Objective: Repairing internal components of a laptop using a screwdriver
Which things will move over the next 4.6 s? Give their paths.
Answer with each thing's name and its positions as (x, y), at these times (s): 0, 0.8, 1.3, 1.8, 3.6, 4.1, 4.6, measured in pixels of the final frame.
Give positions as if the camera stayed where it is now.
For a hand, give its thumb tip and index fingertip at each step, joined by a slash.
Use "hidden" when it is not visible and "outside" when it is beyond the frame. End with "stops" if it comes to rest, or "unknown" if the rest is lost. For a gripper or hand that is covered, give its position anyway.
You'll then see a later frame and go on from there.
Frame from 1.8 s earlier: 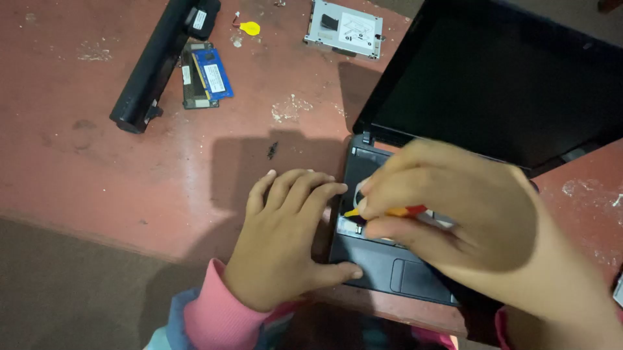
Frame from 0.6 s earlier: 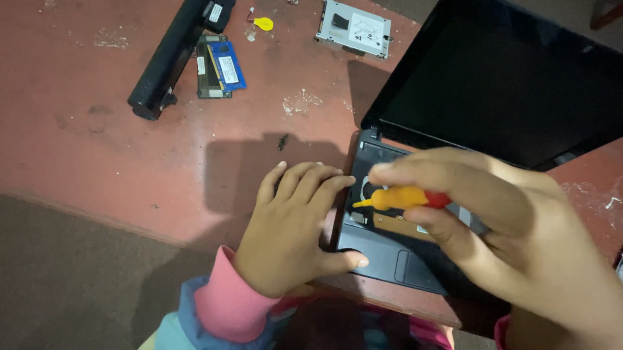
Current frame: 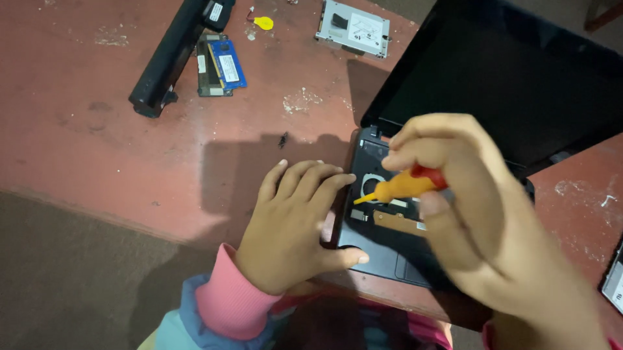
yellow screwdriver with red cap: (401, 187) (397, 186) (400, 176) (507, 204) hidden hidden (485, 288)
tiny black screw: hidden hidden hidden hidden (443, 273) (437, 269) (377, 214)
left hand: (368, 259)/(348, 179) (368, 259)/(349, 180) (367, 257)/(350, 179) (294, 142)/(290, 122) (445, 277)/(448, 270) (442, 275)/(445, 267) (445, 255)/(461, 239)
right hand: (428, 191)/(389, 161) (394, 173)/(390, 181) (382, 185)/(417, 172) (550, 215)/(548, 193) unknown

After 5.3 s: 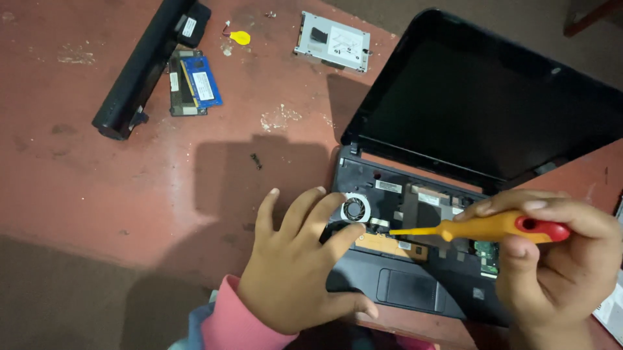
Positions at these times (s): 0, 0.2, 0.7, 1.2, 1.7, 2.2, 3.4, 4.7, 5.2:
yellow screwdriver with red cap: (479, 228) (470, 224) (440, 223) (439, 232) (452, 230) (444, 216) (440, 222) (433, 229) (433, 224)
right hand: (516, 236)/(534, 210) (504, 230)/(523, 206) (457, 232)/(462, 216) (442, 227)/(445, 222) (425, 230)/(454, 210) (470, 223)/(467, 183) (461, 216)/(453, 192) (450, 222)/(437, 198) (436, 214)/(446, 198)

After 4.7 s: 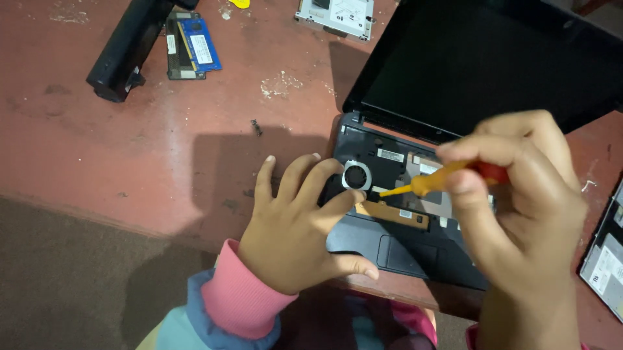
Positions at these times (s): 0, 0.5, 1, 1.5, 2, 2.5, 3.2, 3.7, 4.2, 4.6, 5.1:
yellow screwdriver with red cap: (440, 180) (440, 178) (444, 173) (452, 171) (432, 183) (440, 178) (441, 177) (450, 179) (451, 169) (452, 168) (455, 163)
right hand: (459, 169)/(445, 151) (443, 167)/(454, 151) (470, 166)/(457, 133) (493, 157)/(466, 131) (431, 157)/(438, 161) (463, 173)/(461, 148) (456, 172)/(452, 154) (486, 174)/(463, 149) (480, 162)/(456, 146) (463, 180)/(464, 176) (487, 168)/(469, 148)

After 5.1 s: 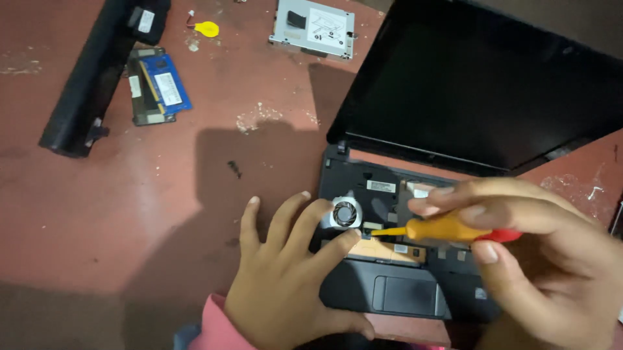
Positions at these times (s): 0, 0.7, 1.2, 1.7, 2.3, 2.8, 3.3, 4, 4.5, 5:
yellow screwdriver with red cap: (446, 228) (434, 247) (427, 243) (420, 256) (420, 256) (427, 250) stops
left hand: (379, 333)/(354, 241) (372, 339)/(350, 241) (376, 344)/(347, 246) (373, 342)/(351, 241) (373, 343)/(350, 241) (372, 339)/(351, 240) (370, 339)/(350, 242) (372, 340)/(352, 239) stops
right hand: (481, 236)/(461, 212) (462, 252)/(446, 198) (430, 232)/(434, 211) (411, 240)/(427, 232) (413, 252)/(420, 232) (443, 259)/(430, 206) (421, 258)/(426, 236) (431, 256)/(429, 216) (427, 259)/(432, 225) (449, 269)/(437, 205)

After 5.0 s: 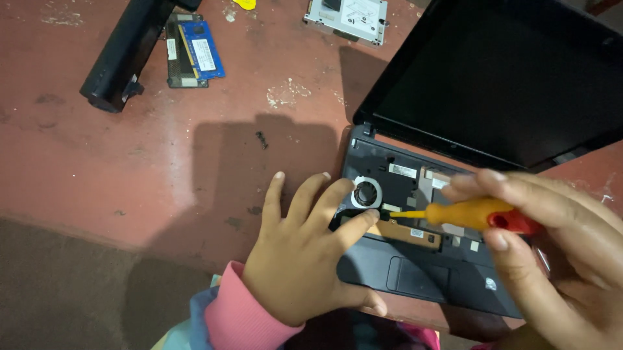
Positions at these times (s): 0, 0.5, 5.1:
yellow screwdriver with red cap: (464, 215) (463, 210) (499, 301)
left hand: (391, 314)/(374, 214) (394, 311)/(373, 214) (410, 324)/(390, 346)
right hand: (489, 229)/(480, 169) (465, 215)/(465, 182) (522, 269)/(512, 285)

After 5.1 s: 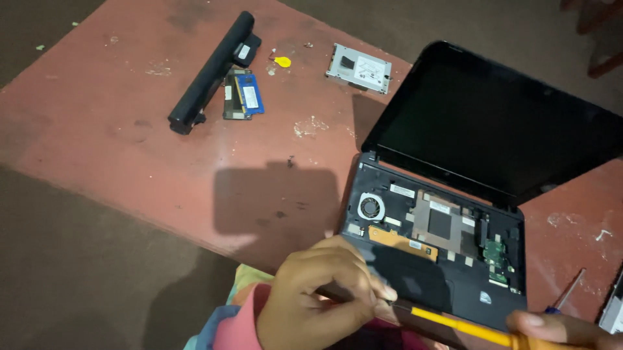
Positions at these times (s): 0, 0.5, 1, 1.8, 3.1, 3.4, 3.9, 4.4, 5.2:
yellow screwdriver with red cap: (506, 339) outside outside (609, 226) (599, 206) (599, 206) (580, 215) (598, 213) (588, 215)
tiny black screw: (390, 302) (427, 298) hidden hidden hidden hidden hidden hidden hidden
left hand: (385, 291)/(368, 303) (425, 290)/(414, 310) (506, 330)/(495, 269) (514, 319)/(502, 216) stops

